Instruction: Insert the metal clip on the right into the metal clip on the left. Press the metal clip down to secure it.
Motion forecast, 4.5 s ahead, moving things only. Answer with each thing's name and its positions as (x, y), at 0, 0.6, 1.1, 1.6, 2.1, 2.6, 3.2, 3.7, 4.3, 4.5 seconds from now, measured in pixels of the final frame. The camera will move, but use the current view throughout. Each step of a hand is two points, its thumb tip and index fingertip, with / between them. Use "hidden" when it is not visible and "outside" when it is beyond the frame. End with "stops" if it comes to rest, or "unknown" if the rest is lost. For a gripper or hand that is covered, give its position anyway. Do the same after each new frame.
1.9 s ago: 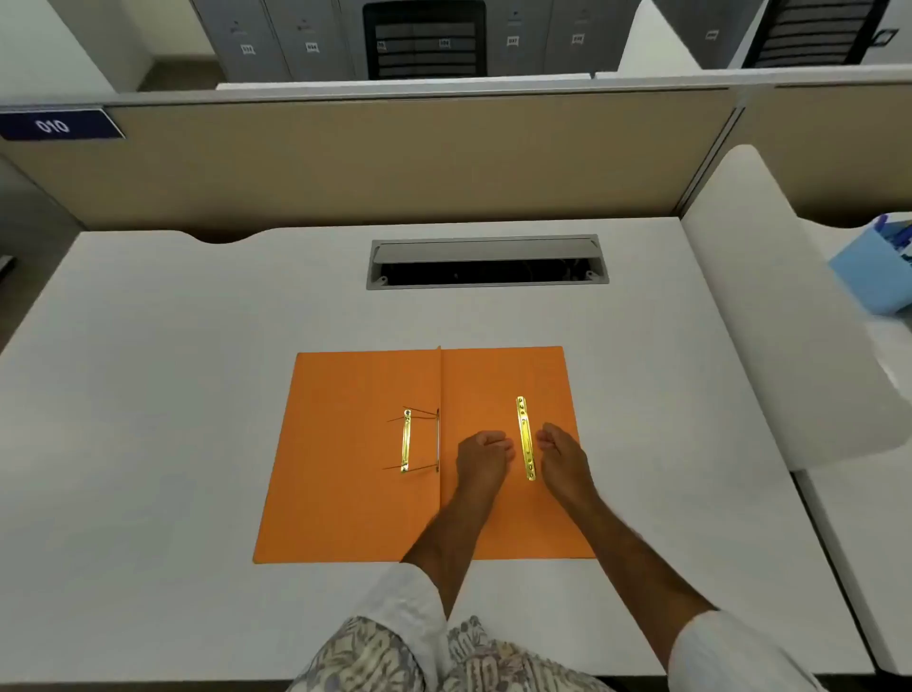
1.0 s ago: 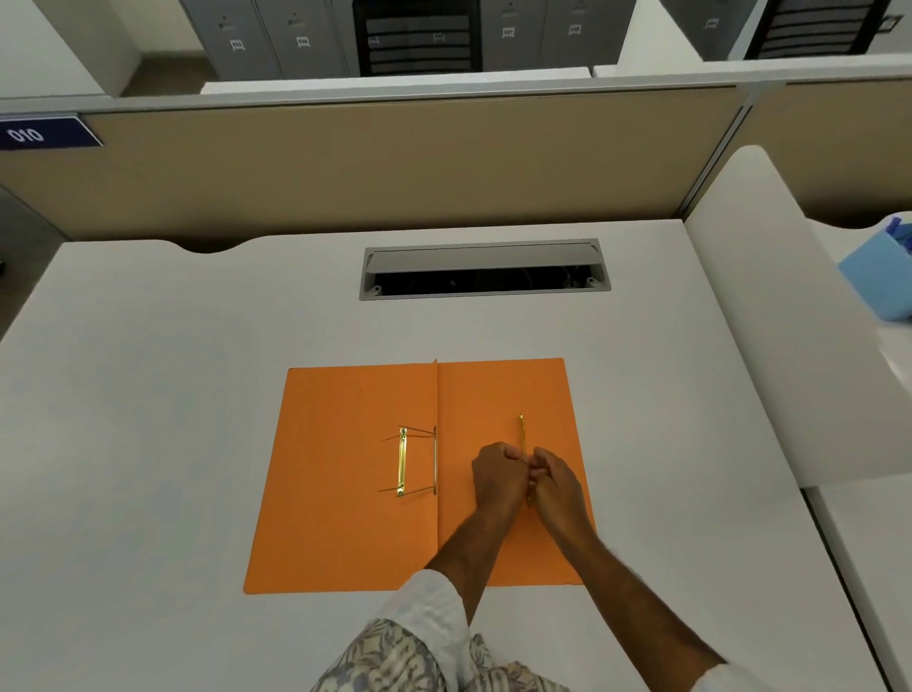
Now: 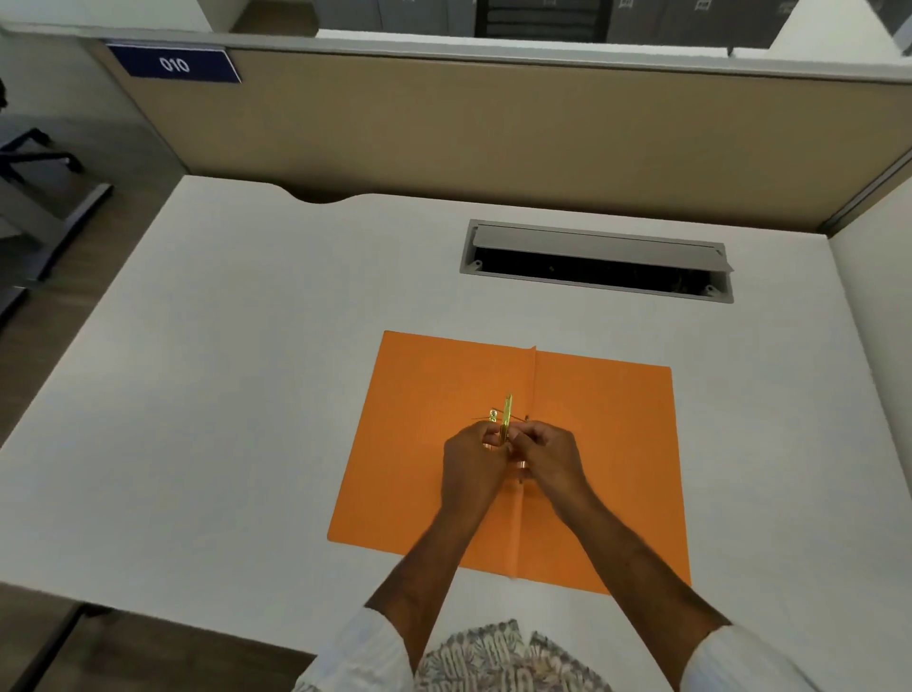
long gold metal clip bar: (506, 428) (488, 428) (495, 431) (494, 440) (495, 435) (497, 435) (511, 445) (526, 447) (533, 451) (532, 452)
left hand: (512, 442)/(510, 432) (491, 435)/(490, 424) (496, 443)/(497, 428) (499, 445)/(493, 432) (499, 445)/(493, 432) (502, 444)/(496, 430) (520, 448)/(509, 436) (528, 446)/(526, 445) (526, 442)/(525, 439) (530, 431)/(527, 422)
right hand: (515, 433)/(506, 433) (498, 414)/(492, 410) (507, 418)/(500, 415) (514, 451)/(503, 441) (495, 481)/(495, 471) (501, 468)/(498, 466) (527, 477)/(528, 446) (515, 496)/(524, 431) (538, 476)/(533, 435) (538, 480)/(533, 439)

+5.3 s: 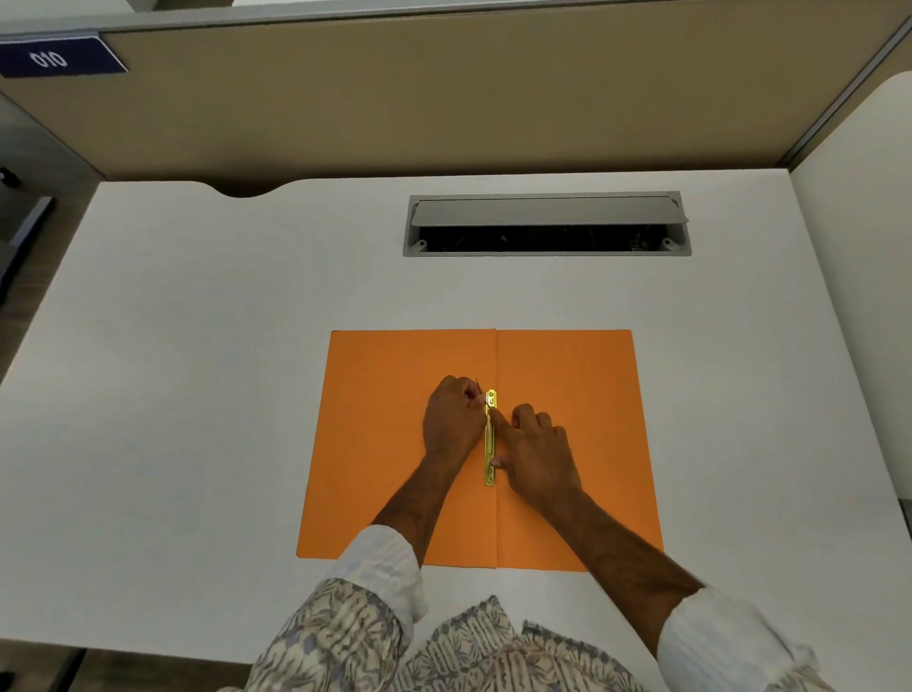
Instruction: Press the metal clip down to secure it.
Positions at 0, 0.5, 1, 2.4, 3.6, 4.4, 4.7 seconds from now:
left hand: (480, 397)/(480, 397) (487, 394)/(490, 392) (488, 397)/(491, 394) (487, 462)/(485, 470) (487, 492)/(493, 495) (452, 491)/(448, 502) (330, 525)/(316, 525)
right hand: (492, 465)/(497, 413) (493, 463)/(498, 410) (493, 464)/(499, 413) (493, 465)/(497, 414) (483, 465)/(497, 412) (482, 476)/(496, 413) (490, 529)/(497, 452)

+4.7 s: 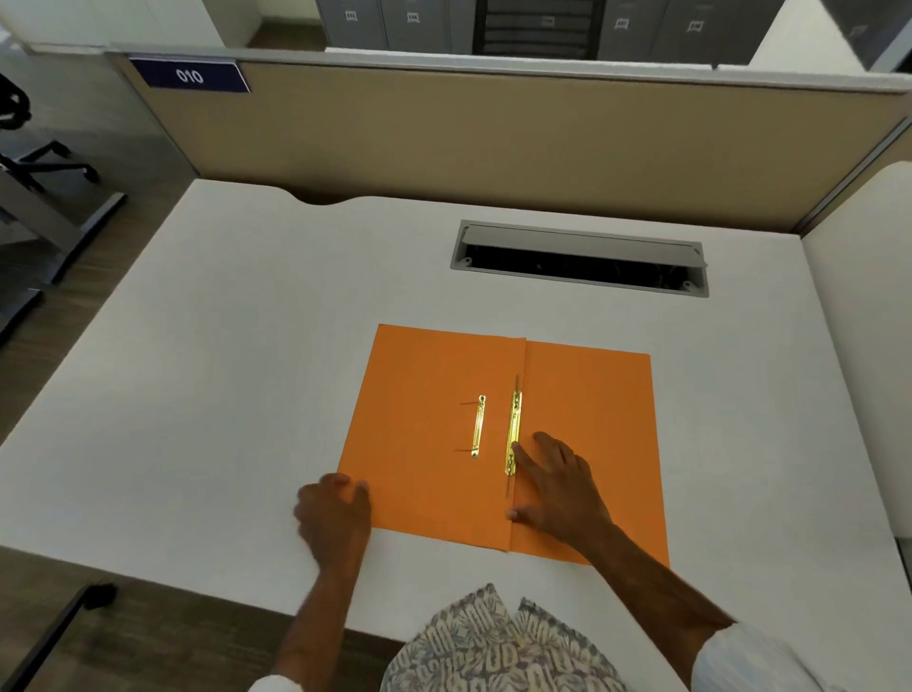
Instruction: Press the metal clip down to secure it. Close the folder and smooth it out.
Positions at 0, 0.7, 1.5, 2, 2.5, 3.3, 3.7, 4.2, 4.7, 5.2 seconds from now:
orange paper folder: (506, 439) (495, 440) (577, 451) (587, 464) (579, 467) (446, 430) (384, 391) (372, 337) (384, 289) (390, 268)
left hand: (361, 489)/(348, 489) (317, 449)/(320, 450) (571, 507)/(570, 499) (720, 552)/(714, 506) (647, 556)/(638, 525) (471, 502)/(461, 454) (370, 447)/(348, 402) (356, 383)/(336, 342) (368, 320)/(350, 287) (380, 297)/(359, 266)
right hand: (507, 513)/(519, 445) (492, 518)/(510, 454) (617, 542)/(623, 519) (675, 532)/(663, 500) (660, 534)/(668, 509) (486, 511)/(495, 464) (408, 477)/(423, 434) (393, 395)/(405, 360) (405, 335)/(416, 306) (413, 310)/(423, 282)

